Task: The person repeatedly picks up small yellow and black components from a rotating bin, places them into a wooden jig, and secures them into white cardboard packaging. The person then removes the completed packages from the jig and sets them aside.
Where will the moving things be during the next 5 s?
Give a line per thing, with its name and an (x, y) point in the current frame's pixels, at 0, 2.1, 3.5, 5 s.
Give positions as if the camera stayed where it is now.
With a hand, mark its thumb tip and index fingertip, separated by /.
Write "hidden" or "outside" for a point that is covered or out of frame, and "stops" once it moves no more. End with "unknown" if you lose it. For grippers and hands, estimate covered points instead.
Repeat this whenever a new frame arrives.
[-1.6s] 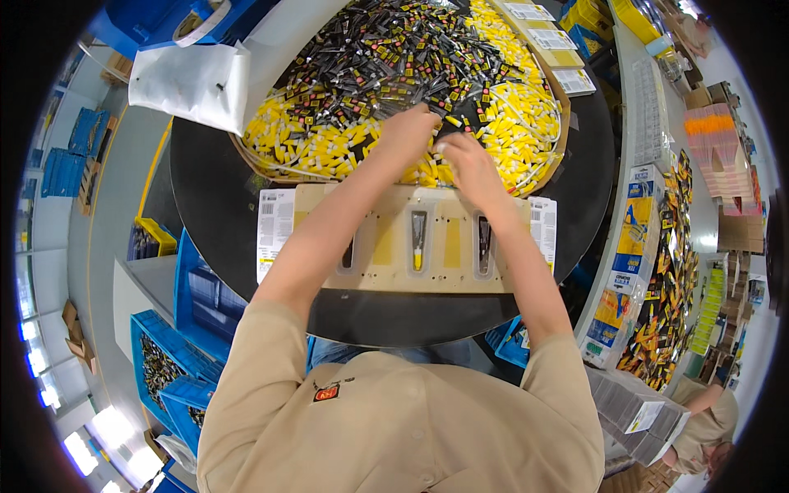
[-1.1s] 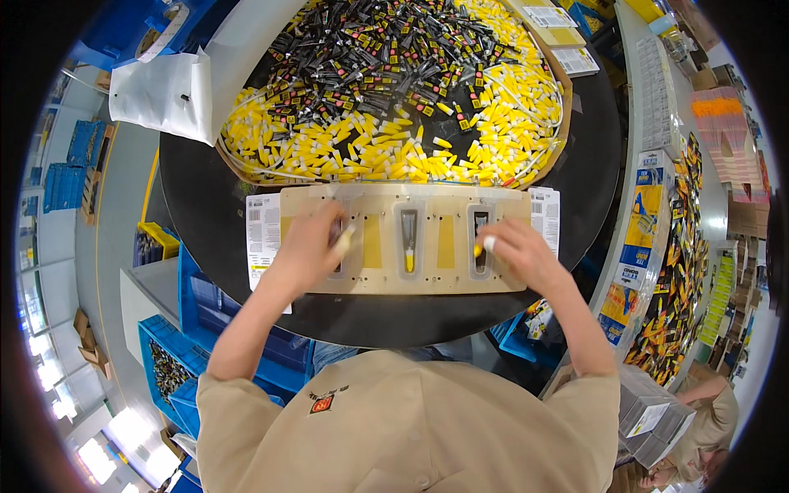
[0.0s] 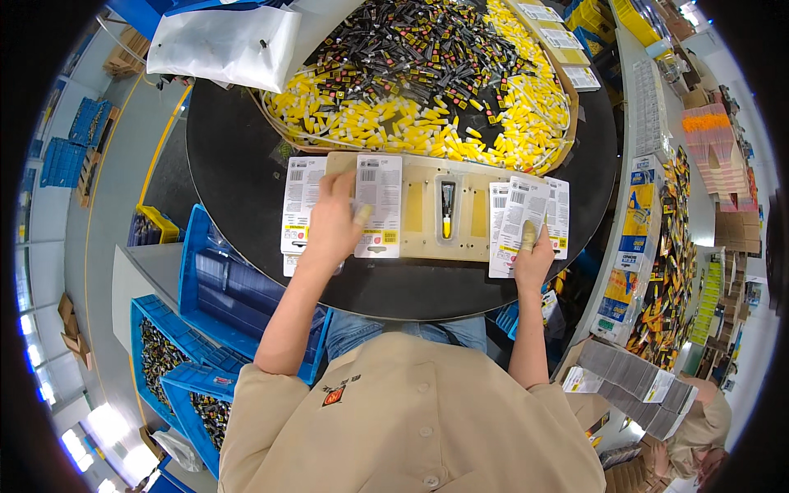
round black turntable with parts bin: (404, 123) (404, 123) (418, 122) (423, 129)
white backing card: (378, 206) (352, 206) (352, 206) hidden
white backing card: (523, 222) (416, 221) (416, 221) hidden
white backing card: (503, 232) (464, 247) (536, 229) hidden
left hand: (369, 208)/(357, 174) (468, 251)/(487, 212) (395, 61)/(398, 50) (479, 192)/(470, 137)
right hand: (528, 224)/(529, 221) (558, 212)/(574, 198) (538, 276)/(542, 280) (589, 210)/(592, 216)

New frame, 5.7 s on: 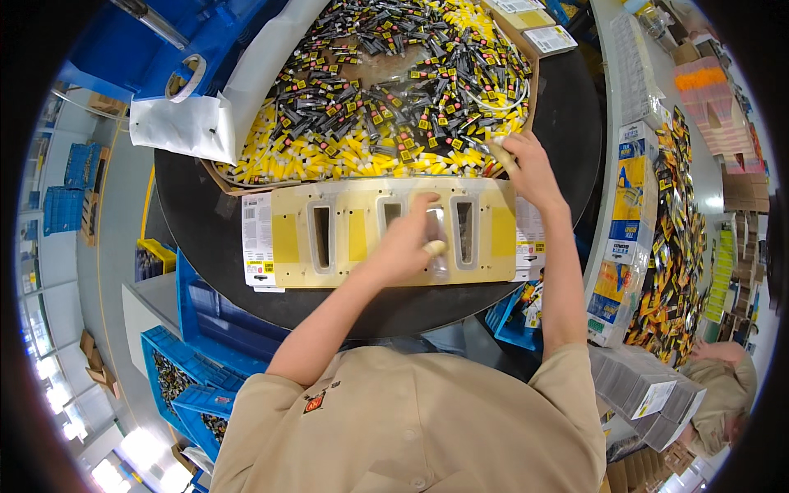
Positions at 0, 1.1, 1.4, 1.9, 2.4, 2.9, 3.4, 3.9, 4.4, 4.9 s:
clear plastic blister shells: (434, 226) (321, 237) (322, 238) (322, 238) (322, 238) (322, 238) (322, 238) (322, 238) hidden hidden
black glue tube: hidden hidden hidden (341, 170) (325, 239) (323, 227) (323, 227) (323, 227) hidden hidden
white backing card: (258, 239) (258, 239) (258, 239) (258, 239) (258, 239) (258, 239) (258, 239) (258, 237) (328, 250) (312, 242)
white backing card: hidden (526, 217) (526, 217) (526, 217) (526, 217) (526, 217) (539, 213) (407, 244) (397, 246) (382, 250)
white backing card: hidden hidden hidden hidden hidden hidden hidden (430, 239) (464, 243) (451, 252)
left hand: (445, 241)/(433, 200) (334, 237)/(305, 194) (299, 189)/(302, 159) (358, 169)/(352, 160) (328, 206)/(317, 188) (360, 161)/(368, 159) (310, 271)/(337, 260) (242, 243)/(236, 236) (327, 258)/(323, 214) (379, 249)/(383, 213)
right hand: (492, 154)/(494, 149) (403, 203)/(421, 195) (447, 157)/(450, 150) (391, 223)/(389, 209) (403, 243)/(416, 236) (460, 255)/(478, 245) (540, 213)/(554, 198) (435, 236)/(448, 225) (471, 239)/(478, 205) (578, 216)/(570, 223)

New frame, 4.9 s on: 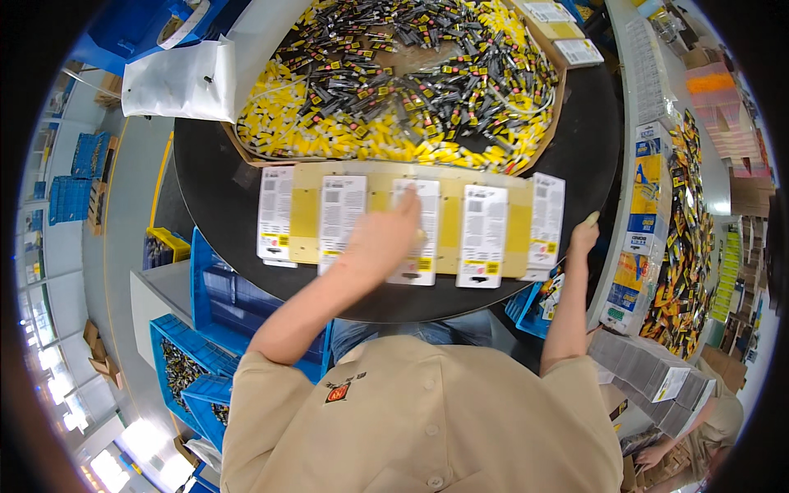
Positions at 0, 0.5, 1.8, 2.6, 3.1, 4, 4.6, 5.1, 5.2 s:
white backing card: (414, 232) (266, 225) hidden hidden hidden hidden hidden hidden hidden
bunch of finished glue packages: hidden (573, 112) (573, 112) (418, 160) hidden hidden hidden hidden hidden
clear plastic blister shells: hidden hidden hidden (339, 189) (481, 210) (411, 217) (340, 218) stops
left hand: (410, 231)/(415, 196) (383, 167)/(376, 145) (470, 130)/(481, 107) (323, 131)/(326, 122) (496, 226)/(485, 188) (421, 222)/(398, 178) (346, 223)/(328, 180) (337, 169)/(338, 138) (366, 144)/(381, 124)
right hand: (596, 209)/(587, 217) (475, 311)/(464, 310) (480, 292)/(521, 280) (453, 208)/(457, 192) (523, 106)/(527, 98) (485, 132)/(491, 114) (483, 136)/(484, 127) (498, 111)/(493, 98) (497, 107)/(490, 94)

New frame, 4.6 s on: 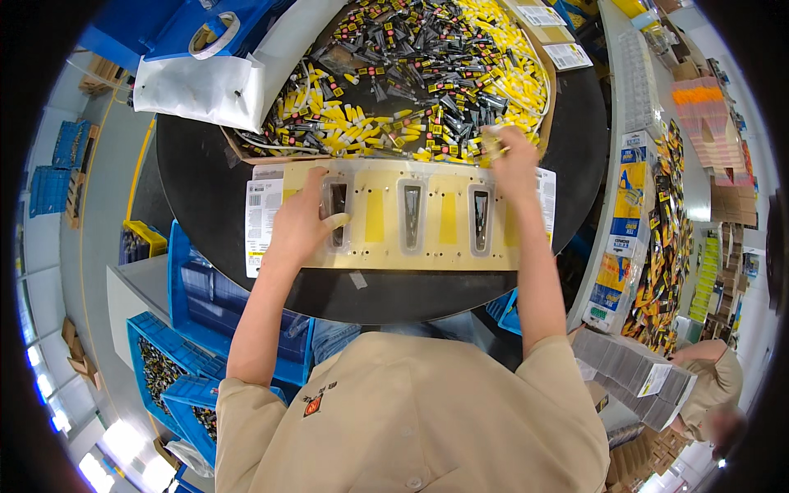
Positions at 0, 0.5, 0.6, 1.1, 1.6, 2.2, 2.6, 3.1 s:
black glue tube: hidden hidden hidden (342, 163) (340, 210) (340, 210) (340, 210) hidden
yellow nozzle cap: hidden (487, 103) (486, 101) (415, 232) (413, 236) (413, 236) (413, 236) hidden
yellow nozzle cap: hidden hidden hidden hidden (365, 131) (332, 181) (341, 235) hidden
white backing card: (261, 226) (261, 226) (261, 226) (261, 226) (261, 226) (261, 226) (266, 229) (320, 227)
white backing card: hidden hidden hidden (537, 211) (537, 211) (542, 207) (553, 217) (413, 230)
white backing card: hidden hidden hidden hidden hidden hidden (577, 213) (469, 225)
left hand: (341, 219)/(324, 174) (336, 164)/(340, 131) (366, 140)/(384, 120) (338, 179)/(335, 163) (362, 136)/(365, 121) (341, 182)/(336, 168) (267, 217)/(238, 194) (303, 223)/(295, 212)
right hand: (482, 138)/(483, 129) (493, 114)/(489, 101) (493, 110)/(487, 97) (414, 240)/(414, 224) (489, 251)/(476, 236) (544, 208)/(558, 194) (565, 234)/(573, 225) (478, 223)/(496, 194)

